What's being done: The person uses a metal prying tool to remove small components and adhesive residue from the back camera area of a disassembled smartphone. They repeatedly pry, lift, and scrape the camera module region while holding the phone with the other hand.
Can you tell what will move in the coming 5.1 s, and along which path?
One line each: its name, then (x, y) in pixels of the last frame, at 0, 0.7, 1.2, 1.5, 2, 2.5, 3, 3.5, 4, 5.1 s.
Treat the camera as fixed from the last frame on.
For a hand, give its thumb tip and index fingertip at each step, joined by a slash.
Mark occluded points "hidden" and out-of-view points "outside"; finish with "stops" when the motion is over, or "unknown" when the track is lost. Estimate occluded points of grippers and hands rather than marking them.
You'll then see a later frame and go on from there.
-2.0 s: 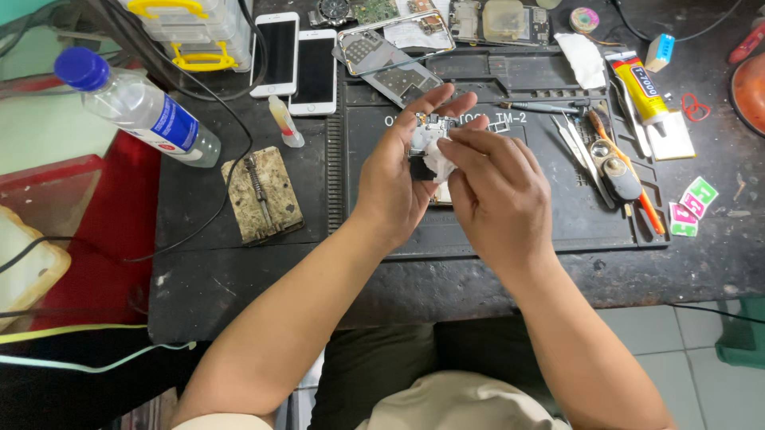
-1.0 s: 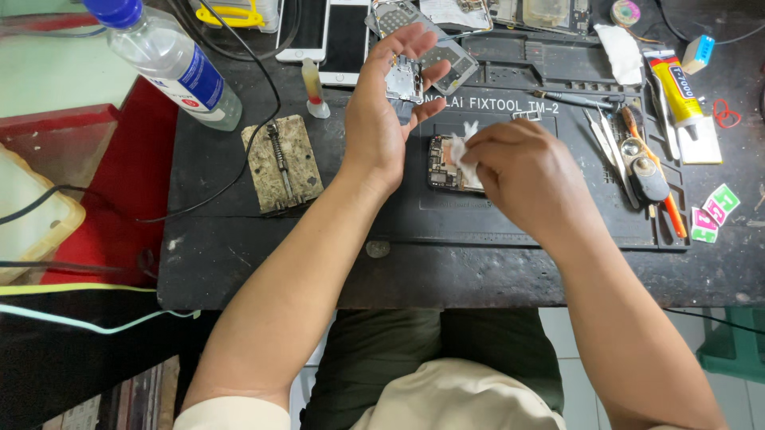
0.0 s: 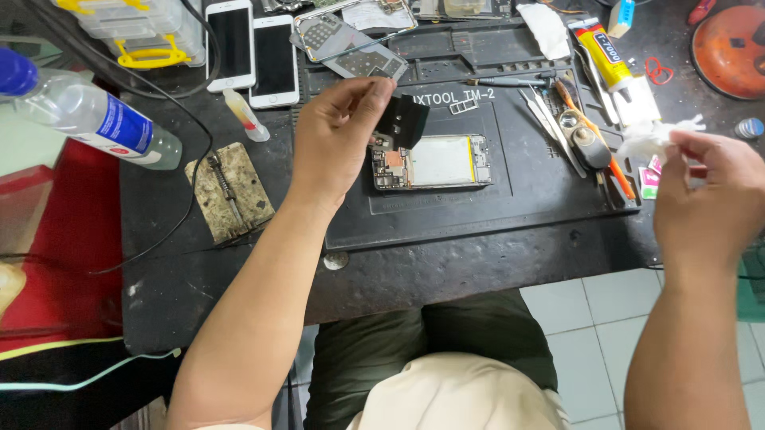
crumpled white tissue: (651, 140) (632, 171) stops
black motherboard cover plate: (402, 121) (401, 137) (390, 156) (388, 161) (387, 165) (385, 165) (388, 164) (388, 166) (387, 163) (421, 108)
disassembled smartphone with exposed battery: (432, 162) (432, 162) (426, 163) (426, 161) (423, 165) (421, 165) (422, 163) (423, 165) (423, 162) (430, 133)
left hand: (386, 91)/(395, 88) (377, 96)/(376, 96) (375, 142)/(370, 123) (384, 201)/(373, 110) (384, 203)/(367, 128) (381, 188)/(370, 137) (380, 188)/(369, 136) (381, 187)/(373, 138) (391, 192)/(370, 130) (404, 113)/(409, 81)
right hand: (679, 151)/(677, 134) (406, 167)/(407, 130) (404, 187)/(397, 159) (404, 187)/(404, 158) (400, 188)/(397, 157) (402, 185)/(395, 165) (412, 164)/(393, 164) (407, 174)/(392, 174) (402, 187)/(394, 180) (437, 110)/(456, 108)

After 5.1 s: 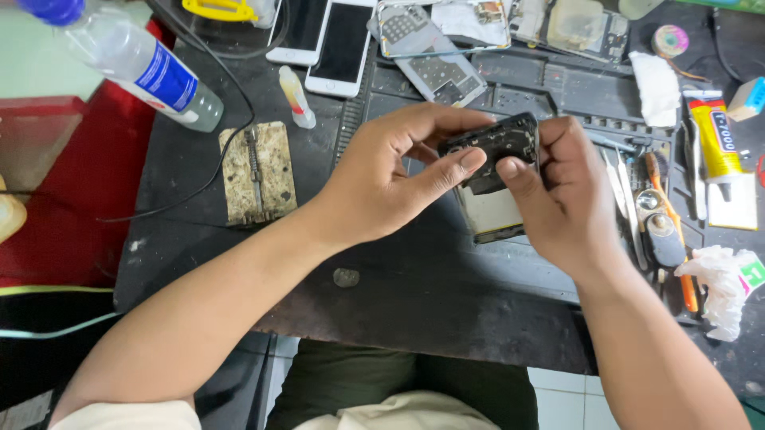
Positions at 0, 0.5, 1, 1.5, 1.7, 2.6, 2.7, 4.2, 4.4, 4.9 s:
black motherboard cover plate: (493, 155) (510, 182) (504, 189) (500, 191) (488, 194) (488, 191) (485, 189) (470, 176) (470, 175) (475, 173)
disassembled smartphone with exposed battery: (493, 182) (507, 182) (500, 189) (494, 189) (488, 193) (488, 189) (487, 187) (473, 177) stops
left hand: (474, 162)/(490, 123) (484, 188)/(500, 163) (483, 184)/(498, 169) (492, 182)/(505, 167) (502, 190)/(513, 163) (501, 185)/(512, 166) (499, 182)/(511, 165) (498, 171)/(495, 152) (498, 169)/(494, 150) (503, 170)/(501, 146)
right hand: (508, 159)/(530, 162) (520, 196)/(520, 178) (510, 199)/(514, 180) (502, 202)/(501, 178) (498, 203)/(502, 177) (500, 197)/(501, 179) (499, 195)/(502, 177) (494, 181)/(494, 181) (495, 180)/(495, 181) (499, 185)/(495, 170)

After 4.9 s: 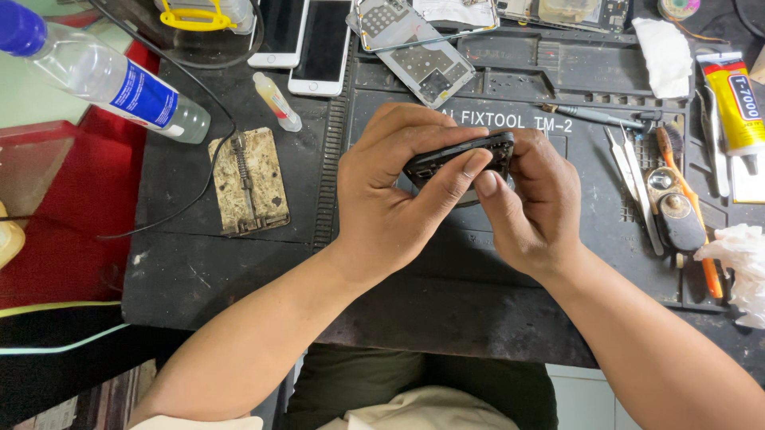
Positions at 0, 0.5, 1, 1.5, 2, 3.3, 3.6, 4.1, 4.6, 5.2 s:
black motherboard cover plate: (458, 164) (488, 143) (488, 148) (480, 156) (487, 177) (449, 141) (454, 170) (452, 188) (457, 190) (460, 190)
disassembled smartphone with exposed battery: (460, 167) (486, 172) (486, 177) (475, 188) (486, 181) (477, 162) (484, 182) (489, 194) (492, 197) (494, 200)
left hand: (483, 159)/(479, 133) (449, 148)/(461, 171) (447, 153)/(440, 184) (467, 157)/(470, 139) (446, 178)/(486, 148) (424, 121)/(425, 111) (431, 155)/(426, 132) (433, 177)/(433, 154) (441, 183)/(436, 172) (482, 154)/(486, 125)
right hand: (485, 174)/(484, 157) (518, 146)/(509, 146) (515, 151)/(508, 146) (502, 163)/(494, 158) (529, 164)/(516, 157) (447, 224)/(519, 85) (485, 228)/(487, 125) (490, 235)/(483, 146) (541, 152)/(550, 107) (604, 105)/(609, 98)

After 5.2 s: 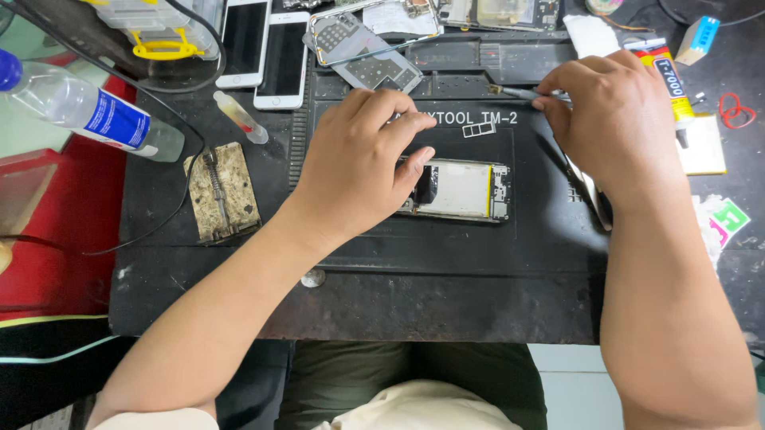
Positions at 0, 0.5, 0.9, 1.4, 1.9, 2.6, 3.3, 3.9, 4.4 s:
gray precision screwdriver: (532, 96) (632, 56) (642, 19) (497, 100) (467, 113) (469, 111) (482, 115) (510, 92) (482, 95)
left hand: (425, 149)/(426, 123) (430, 102)/(446, 95) (441, 82)/(448, 76) (438, 163)/(420, 158) (427, 163)/(411, 160) (424, 164)/(407, 156) (418, 154)/(415, 148) (429, 188)/(406, 89) (392, 262)/(365, 229)
right hand: (543, 98)/(547, 91) (608, 27)/(608, 30) (636, 15)/outside (472, 132)/(581, 43) (463, 145)/(534, 71) (460, 146)/(531, 75) (478, 129)/(558, 74) (499, 106)/(571, 51) (474, 119)/(548, 47)

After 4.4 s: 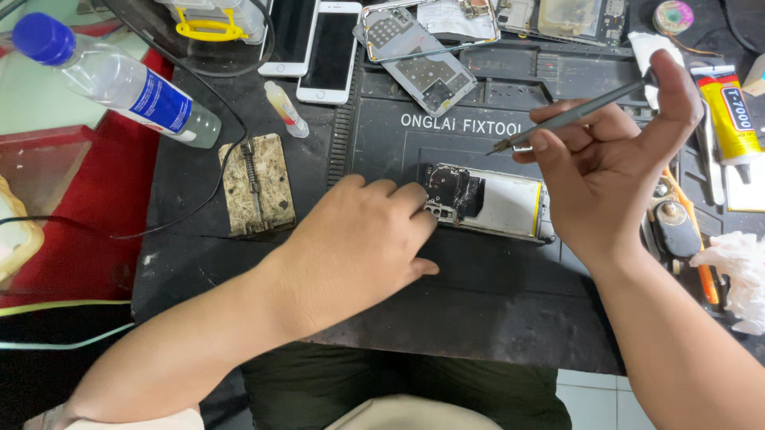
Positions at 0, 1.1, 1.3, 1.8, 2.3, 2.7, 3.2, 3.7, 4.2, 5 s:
black motherboard cover plate: (453, 195) (453, 195) (453, 195) (453, 195) (453, 195) (453, 195) (453, 195) (453, 195) (453, 195) (469, 196)
gray precision screwdriver: (571, 115) (551, 121) (550, 120) (547, 118) (545, 121) (530, 132) (506, 144) (555, 139) (572, 126) (524, 137)
left hand: (434, 274)/(409, 237) (443, 302)/(449, 214) (439, 297)/(449, 215) (434, 298)/(436, 220) (413, 314)/(436, 226) (452, 320)/(435, 212) (463, 320)/(449, 216) (462, 318)/(448, 219) (423, 217)/(420, 211) (434, 224)/(449, 190)
right hand: (541, 135)/(648, 70) (522, 148)/(620, 75) (521, 149)/(616, 76) (523, 140)/(571, 105) (520, 139)/(536, 133) (500, 151)/(510, 143) (487, 161)/(498, 149) (580, 129)/(574, 121) (579, 125)/(603, 128) (533, 134)/(552, 120)

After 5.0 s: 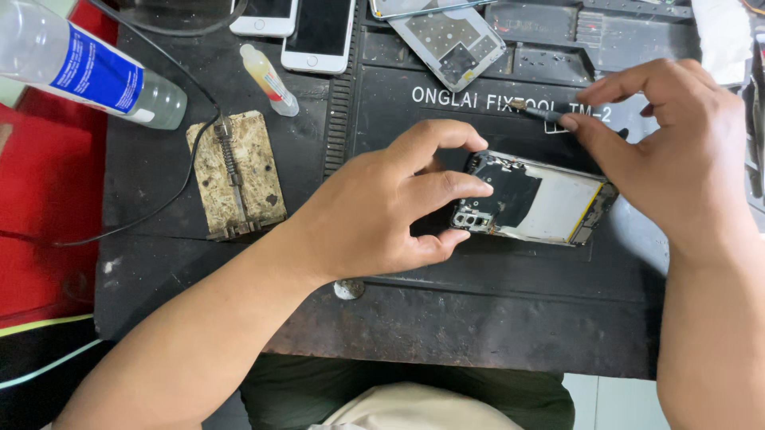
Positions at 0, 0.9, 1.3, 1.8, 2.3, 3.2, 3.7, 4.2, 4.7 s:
black motherboard cover plate: (500, 195) (588, 203) (569, 208) (560, 198) (567, 199) (552, 183) (571, 169) (558, 170) (540, 188)
disassembled smartphone with exposed battery: (534, 199) (574, 196) (556, 202) (548, 191) (553, 193) (549, 177) (564, 164) (550, 177) (545, 180)
gray precision screwdriver: (562, 119) (577, 133) stops
left hand: (456, 228)/(479, 190) (613, 214)/(635, 173) (591, 212)/(605, 183) (587, 210)/(586, 165) (584, 205)/(588, 167) (583, 186)/(576, 157) (553, 178)/(588, 132) (577, 190)/(586, 139) (578, 196)/(578, 155)
right hand: (571, 115)/(599, 99) (629, 208)/(598, 187) (619, 211)/(615, 184) (618, 209)/(615, 162) (637, 198)/(622, 172) (632, 179)/(618, 155) (647, 158)/(635, 134) (634, 152)/(620, 137) (630, 183)/(621, 154)

